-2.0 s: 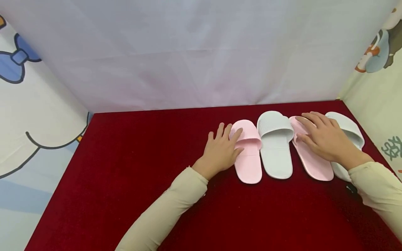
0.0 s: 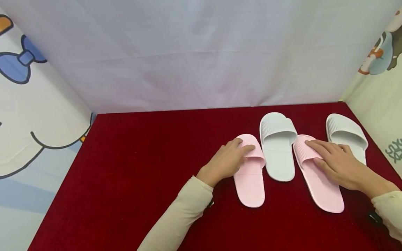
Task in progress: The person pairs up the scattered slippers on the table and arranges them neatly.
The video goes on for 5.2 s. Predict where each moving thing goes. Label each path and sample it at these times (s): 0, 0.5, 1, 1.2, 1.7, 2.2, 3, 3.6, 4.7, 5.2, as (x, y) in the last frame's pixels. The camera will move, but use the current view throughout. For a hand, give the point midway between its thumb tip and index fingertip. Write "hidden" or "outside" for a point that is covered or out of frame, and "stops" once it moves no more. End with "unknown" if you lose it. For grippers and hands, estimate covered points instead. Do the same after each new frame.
pink slipper: (249, 169) (249, 173) (245, 175) (238, 175) (225, 177) (201, 182) (199, 178) (206, 178) (202, 157) (198, 146)
pink slipper: (318, 173) (319, 176) (317, 181) (313, 180) (292, 179) (276, 183) (244, 174) (240, 177) (235, 157) (229, 145)
left hand: (244, 151) (244, 155) (240, 155) (234, 156) (222, 158) (198, 162) (194, 158) (201, 158) (198, 139) (195, 129)
right hand: (301, 150) (302, 153) (304, 155) (298, 155) (280, 156) (261, 157) (231, 151) (227, 154) (223, 135) (218, 126)

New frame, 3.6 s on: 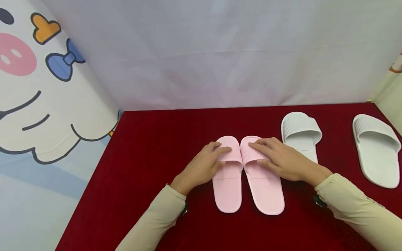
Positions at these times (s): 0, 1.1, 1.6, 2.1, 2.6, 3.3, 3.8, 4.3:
pink slipper: (227, 174) (224, 153) (219, 143) (218, 137) (217, 135) stops
pink slipper: (263, 174) (257, 154) (250, 143) (247, 137) (245, 134) stops
left hand: (223, 154) (220, 136) (216, 126) (216, 121) (215, 120) (213, 119) (215, 122) (212, 134)
right hand: (249, 152) (245, 133) (239, 124) (236, 119) (235, 117) (234, 118) (235, 119) (243, 133)

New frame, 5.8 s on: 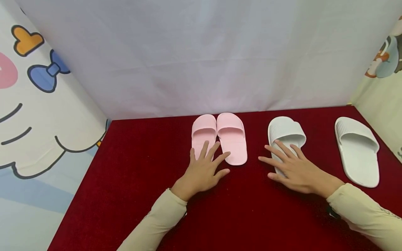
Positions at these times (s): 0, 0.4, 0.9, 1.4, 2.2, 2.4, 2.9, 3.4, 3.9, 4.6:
white slipper: (288, 149) (288, 149) (288, 149) (288, 149) (288, 149) (288, 149) (292, 148) (293, 148) (297, 156) (302, 164)
white slipper: (358, 151) (358, 151) (358, 151) (358, 151) (358, 151) (358, 152) (354, 154) (354, 154) (348, 161) (343, 168)
right hand: (257, 164) (271, 164) (287, 163) (308, 150) (339, 128) (340, 128) (341, 130) (339, 131) (331, 135) (324, 142)

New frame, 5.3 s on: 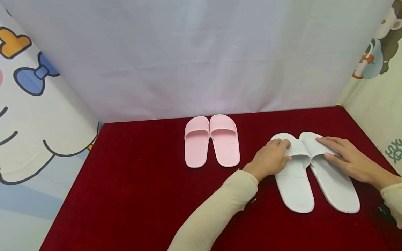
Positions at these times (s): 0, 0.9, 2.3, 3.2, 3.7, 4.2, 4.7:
white slipper: (293, 172) (289, 179) (279, 182) (270, 177) (268, 173) (266, 166) (264, 159)
white slipper: (330, 172) (328, 180) (318, 183) (308, 178) (304, 172) (300, 166) (297, 158)
left hand: (282, 151) (280, 156) (271, 158) (263, 154) (260, 151) (258, 144) (256, 138)
right hand: (311, 146) (309, 152) (302, 154) (293, 150) (290, 146) (286, 141) (284, 134)

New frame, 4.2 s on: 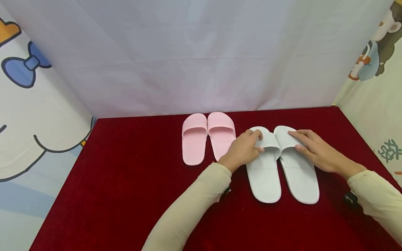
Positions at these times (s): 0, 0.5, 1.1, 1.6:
white slipper: (263, 165) (261, 158) (261, 148) (256, 139)
white slipper: (297, 165) (295, 157) (292, 149) (287, 140)
left hand: (256, 143) (254, 137) (254, 129) (251, 121)
right hand: (284, 139) (282, 133) (281, 126) (277, 119)

